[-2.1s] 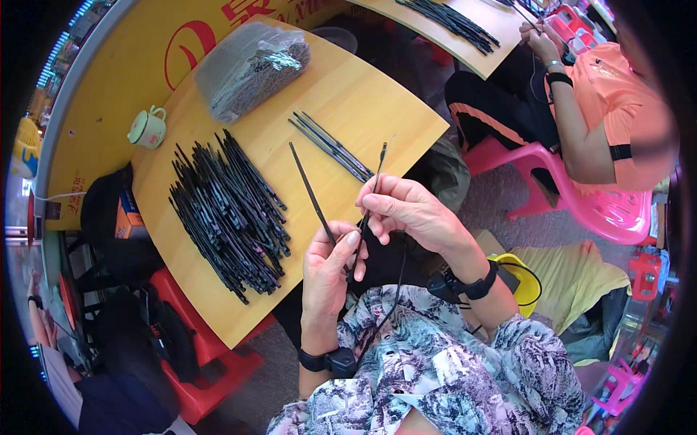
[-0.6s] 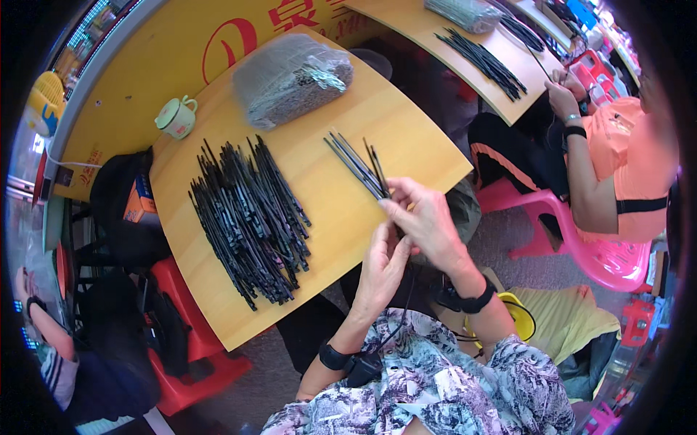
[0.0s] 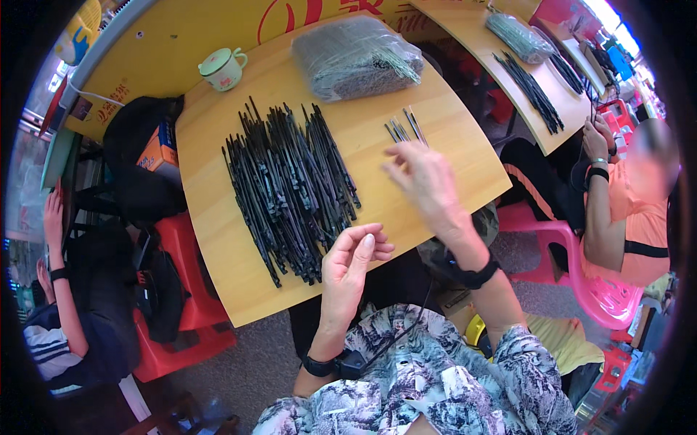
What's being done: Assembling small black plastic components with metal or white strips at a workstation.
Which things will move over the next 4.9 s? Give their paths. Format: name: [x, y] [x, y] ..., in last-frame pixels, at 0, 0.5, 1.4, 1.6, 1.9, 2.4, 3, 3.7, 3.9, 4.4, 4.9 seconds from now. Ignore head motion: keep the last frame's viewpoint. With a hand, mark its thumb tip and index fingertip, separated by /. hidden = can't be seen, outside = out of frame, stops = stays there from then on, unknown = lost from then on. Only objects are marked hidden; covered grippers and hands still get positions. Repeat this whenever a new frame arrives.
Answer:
black hinged plastic rib: [339, 158] [354, 168] [373, 169] [393, 168] [397, 168] [398, 165] [406, 161] [435, 235] stops
thin metal wire: hidden hidden hidden hidden [405, 74] [414, 82] [425, 87] [481, 176] [478, 184] [473, 189] [469, 194]
left hand: [372, 238]/[383, 229] [373, 230]/[374, 213] [393, 205]/[403, 200] [406, 210]/[419, 206] [409, 213]/[424, 209] [411, 214]/[428, 209] [423, 219]/[431, 199] [425, 243]/[427, 221] [427, 246]/[430, 224] stops
right hand: [391, 166]/[397, 152] [369, 181]/[371, 166] [425, 197]/[420, 178] [438, 114]/[439, 107] [424, 89]/[430, 84] [428, 104]/[434, 96] [442, 116]/[443, 106] [462, 206]/[456, 202] [461, 214]/[453, 211] stops

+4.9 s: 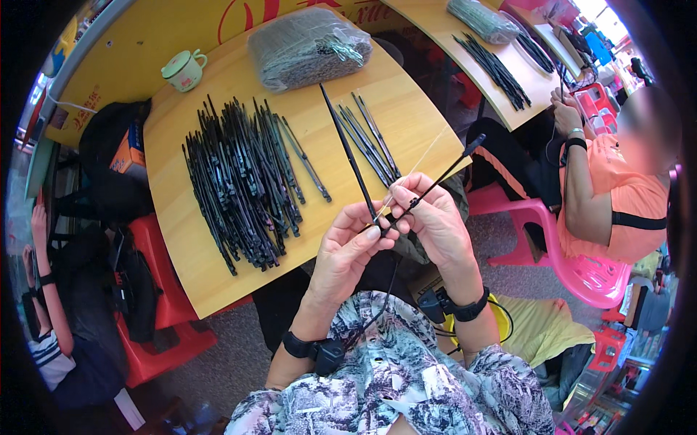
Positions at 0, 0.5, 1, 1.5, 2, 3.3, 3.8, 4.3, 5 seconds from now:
black hinged plastic rib: [381, 215] [382, 215] [378, 217] [380, 212] [382, 211] [387, 182] [391, 130] [380, 139] [382, 138]
thin metal wire: [414, 169] [417, 165] [420, 188] [410, 190] [408, 184] [393, 176] [390, 126] hidden hidden
left hand: [373, 229]/[376, 205] [367, 224]/[371, 212] [367, 226]/[367, 223] [377, 216]/[381, 218] [380, 219]/[378, 218] [386, 213]/[392, 211] [359, 207]/[366, 197] [354, 203]/[362, 195] [328, 228]/[336, 216]
right hand: [405, 189]/[399, 189] [405, 188]/[400, 187] [443, 166]/[414, 178] [414, 185]/[403, 185] [409, 192]/[399, 189] [390, 192]/[392, 183] [396, 135]/[397, 129] [378, 141]/[383, 126] [325, 186]/[337, 167]

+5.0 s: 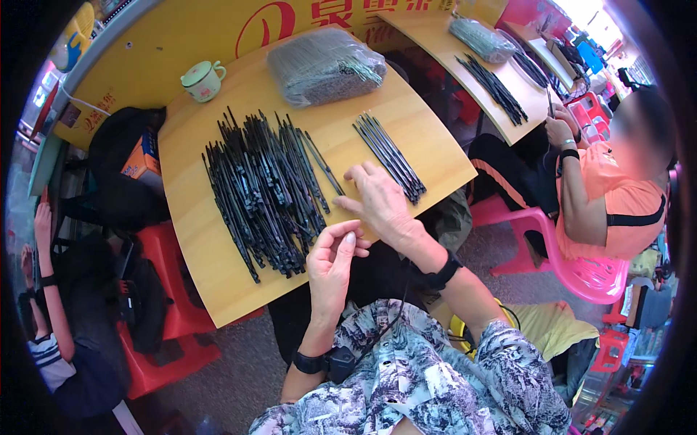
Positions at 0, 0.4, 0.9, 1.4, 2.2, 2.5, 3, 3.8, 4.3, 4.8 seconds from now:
black hinged plastic rib: [325, 165] [339, 166] [366, 167] [360, 161] [351, 156] [343, 169] [351, 171] stops
left hand: [352, 235]/[359, 224] [352, 220]/[353, 205] [369, 198]/[373, 190] [366, 204]/[367, 195] [363, 201]/[363, 192] [353, 201]/[342, 191] [360, 214]/[342, 191] [540, 119]/[535, 117] [541, 111]/[533, 113] [535, 103]/[531, 107]
right hand: [346, 197]/[357, 180] [360, 195]/[368, 187] [383, 204]/[382, 195] [393, 89]/[396, 90] [386, 83]/[386, 80] [374, 95]/[379, 90] [481, 134]/[482, 134] [527, 158]/[523, 158] [545, 149]/[537, 140] [540, 146]/[531, 138]

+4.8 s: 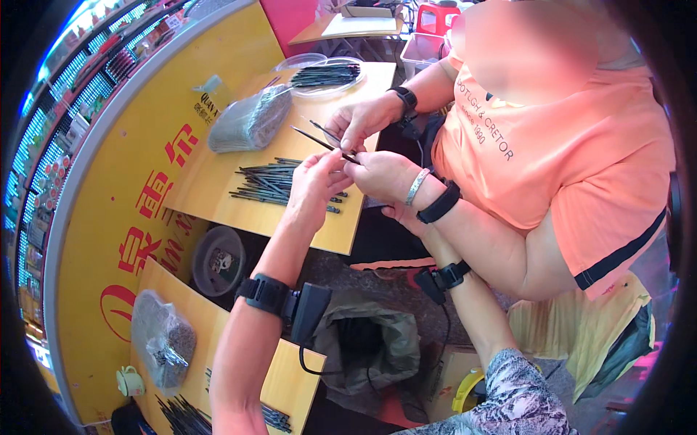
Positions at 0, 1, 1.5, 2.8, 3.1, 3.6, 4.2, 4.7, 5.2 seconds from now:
black hinged plastic rib: [239, 420] [239, 420] [235, 413] [241, 421] [241, 426] [242, 425] outside outside outside
thin metal wire: hidden hidden hidden hidden [184, 338] [198, 352] [233, 414] [258, 429] [260, 423]
left hand: [335, 149]/[340, 154] outside outside outside outside outside/[270, 434] outside outside outside
right hand: [401, 175]/[383, 178] [286, 422]/[285, 413] [273, 426]/[281, 415] [194, 338]/[199, 325] [201, 345]/[199, 329] [217, 362]/[222, 351] outside/[259, 432] outside outside

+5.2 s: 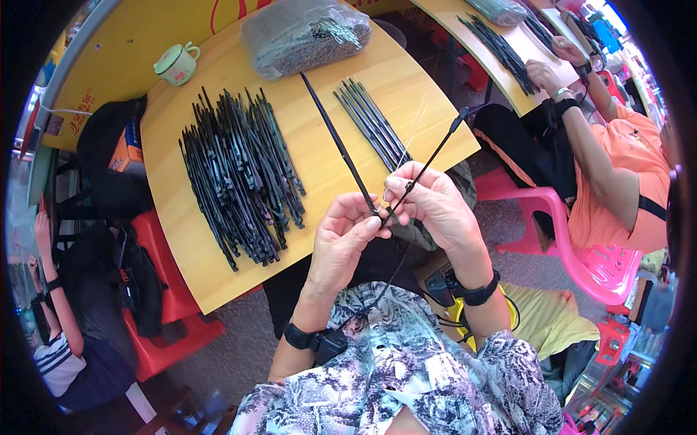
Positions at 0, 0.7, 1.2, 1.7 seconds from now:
black hinged plastic rib: [381, 202] [378, 201] [382, 196] [386, 185]
thin metal wire: [407, 147] [419, 144] [419, 169] [410, 161]
left hand: [372, 219]/[372, 197] [371, 211]/[368, 205] [380, 203]/[382, 202] [384, 199]/[386, 196]
right hand: [399, 178]/[395, 183] [455, 141]/[408, 160] [428, 158]/[415, 163] [414, 169]/[400, 164]

